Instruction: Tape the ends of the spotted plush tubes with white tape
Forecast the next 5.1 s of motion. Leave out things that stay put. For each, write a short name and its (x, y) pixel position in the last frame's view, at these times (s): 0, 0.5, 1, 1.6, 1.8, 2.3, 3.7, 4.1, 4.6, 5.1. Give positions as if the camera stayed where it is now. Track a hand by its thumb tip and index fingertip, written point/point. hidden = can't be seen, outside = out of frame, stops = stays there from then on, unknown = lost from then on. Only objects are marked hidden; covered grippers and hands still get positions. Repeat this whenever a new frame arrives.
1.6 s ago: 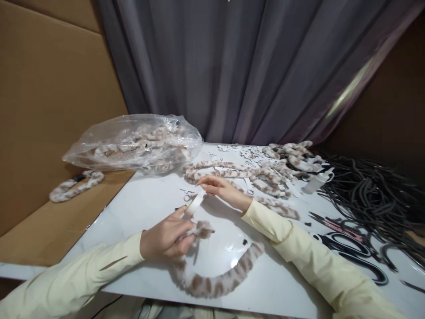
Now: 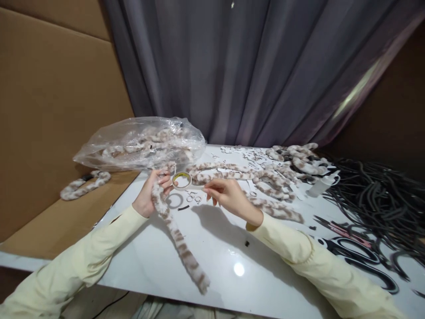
spotted plush tube: (169, 223) (181, 235) (192, 234) (191, 235) (191, 236) (190, 239) (182, 244) (179, 245) stops
white tape roll with yellow core: (182, 180) (239, 227) (229, 217) (229, 225) (236, 233) (233, 232) (219, 217) (217, 227) (226, 222) (216, 224)
left hand: (169, 170)/(164, 176) (214, 193)/(205, 202) (227, 189)/(217, 203) (222, 200)/(212, 202) (220, 202)/(211, 201) (228, 207)/(214, 207) (224, 205)/(211, 212) (224, 210)/(208, 215) (218, 211)/(208, 216) (220, 212)/(209, 218)
right hand: (205, 188)/(206, 194) (242, 210)/(242, 217) (231, 200)/(230, 209) (239, 211)/(240, 216) (237, 212)/(237, 218) (240, 209)/(240, 222) (232, 198)/(230, 205) (233, 201)/(230, 205) (229, 208)/(231, 211) (229, 204)/(231, 207)

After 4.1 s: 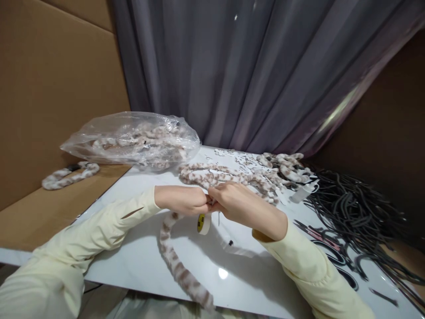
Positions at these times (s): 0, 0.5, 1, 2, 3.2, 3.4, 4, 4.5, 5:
spotted plush tube: (165, 239) (164, 239) (163, 241) (169, 233) (167, 230) (169, 229) stops
white tape roll with yellow core: (203, 223) (212, 219) (203, 221) (205, 203) (203, 205) (202, 208) (202, 199) stops
left hand: (211, 208)/(196, 212) (205, 209)/(195, 213) (207, 210)/(197, 214) (205, 194)/(195, 197) (205, 187)/(198, 191) (205, 188)/(200, 192) (204, 185)/(203, 191) (204, 184)/(200, 190) (193, 187)/(195, 194)
right hand: (221, 200)/(217, 203) (216, 206)/(218, 210) (217, 203)/(218, 206) (208, 195)/(214, 185) (207, 179)/(206, 182) (207, 180)/(207, 182) (210, 174)/(212, 179) (209, 176)/(203, 179) (210, 181)/(208, 189)

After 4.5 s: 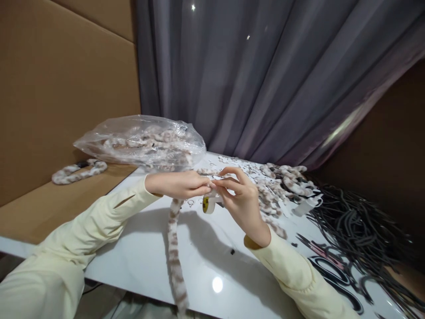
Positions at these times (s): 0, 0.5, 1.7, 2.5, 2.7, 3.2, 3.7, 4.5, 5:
spotted plush tube: (173, 230) (173, 230) (186, 227) (184, 227) (184, 227) (182, 226) (181, 227) (180, 222) (179, 223)
white tape roll with yellow core: (209, 205) (209, 206) (214, 211) (224, 188) (225, 187) (229, 179) (235, 188) (217, 234) (218, 225)
left hand: (211, 190)/(206, 196) (199, 192)/(200, 200) (220, 193)/(218, 199) (200, 206)/(209, 213) (207, 208)/(209, 215) (212, 204)/(208, 211) (204, 200)/(216, 212) (219, 203)/(216, 212) (225, 206)/(217, 211)
right hand: (217, 183)/(211, 186) (216, 188)/(214, 195) (220, 210)/(217, 209) (234, 186)/(220, 188) (237, 184)/(219, 185) (226, 171)/(223, 171) (224, 175)/(226, 184) (224, 195)/(219, 193) (219, 208)/(224, 209)

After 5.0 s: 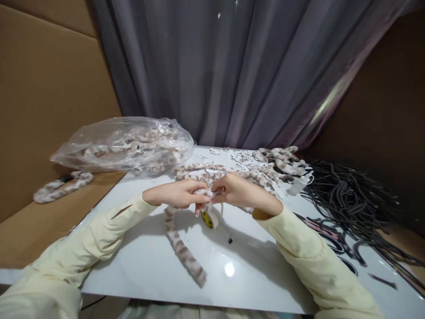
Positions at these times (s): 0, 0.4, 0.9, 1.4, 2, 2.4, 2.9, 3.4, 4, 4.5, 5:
spotted plush tube: (170, 223) (174, 231) (172, 225) (175, 229) (177, 229) (178, 228) (183, 221) (181, 214) (183, 215) (180, 215) (177, 224)
white tape roll with yellow core: (210, 218) (212, 205) (211, 205) (209, 193) (207, 204) (210, 200) (209, 188) (203, 188) (206, 191) (203, 167) (205, 177)
left hand: (214, 199)/(208, 205) (214, 191)/(211, 191) (214, 193)/(209, 199) (213, 188)/(202, 191) (212, 191)/(211, 193) (211, 190)/(207, 198) (208, 171)/(203, 182) (203, 164)/(200, 169) (205, 168)/(200, 176) (206, 172)/(198, 183) (212, 201)/(210, 209)
right hand: (210, 201)/(216, 201) (210, 196)/(218, 202) (220, 195)/(221, 202) (216, 187)/(219, 193) (214, 193)/(217, 197) (217, 194)/(213, 196) (213, 176)/(219, 180) (203, 174)/(205, 179) (203, 176)/(204, 180) (205, 178)/(206, 182) (218, 199)/(200, 186)

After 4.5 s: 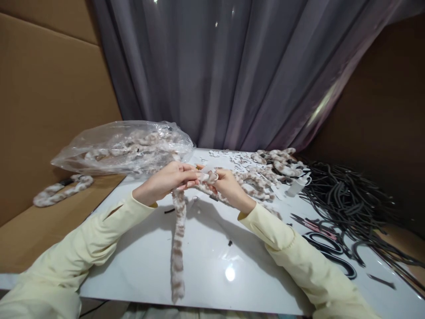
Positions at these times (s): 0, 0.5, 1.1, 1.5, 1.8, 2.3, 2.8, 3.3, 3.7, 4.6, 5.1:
spotted plush tube: (180, 217) (177, 226) (183, 224) (182, 221) (179, 223) (176, 223) (179, 233) (181, 236) (176, 227) (173, 221) (173, 221)
white tape roll with yellow core: (203, 169) (204, 179) (211, 167) (219, 157) (225, 157) (225, 156) (225, 156) (223, 158) (227, 157) stops
left hand: (205, 175)/(198, 185) (211, 203)/(209, 210) (204, 196)/(212, 197) (199, 194)/(208, 195) (199, 195)/(202, 198) (199, 194)/(203, 192) (199, 200)/(211, 202) (198, 203)/(211, 204) (199, 195)/(213, 192) (202, 189)/(200, 192) (203, 190)/(194, 189)
right hand: (204, 180)/(206, 184) (217, 201)/(199, 188) (215, 189)/(201, 170) (219, 184)/(206, 162) (222, 184)/(206, 165) (222, 180)/(209, 159) (223, 188)/(205, 158) (221, 189)/(204, 158) (221, 182)/(207, 158) (217, 178)/(211, 159) (218, 180)/(212, 159)

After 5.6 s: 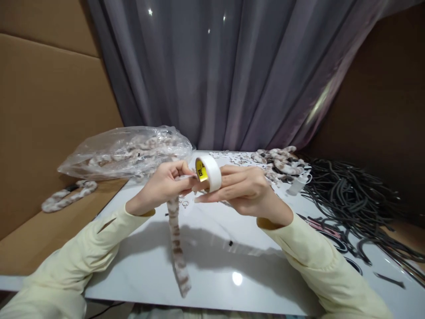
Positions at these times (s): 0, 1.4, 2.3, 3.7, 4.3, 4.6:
white tape roll with yellow core: (208, 174) hidden hidden (200, 170) (208, 165) (208, 167)
left hand: (200, 180)/(186, 180) (198, 183)/(195, 184) (204, 172)/(206, 179) (203, 181)/(202, 186) (206, 186)/(207, 183) (205, 188)/(207, 190)
right hand: (217, 190)/(199, 204) (203, 183)/(204, 183) (201, 185)/(206, 189) (202, 181)/(206, 173) (204, 171)/(221, 185) (206, 170)/(224, 187)

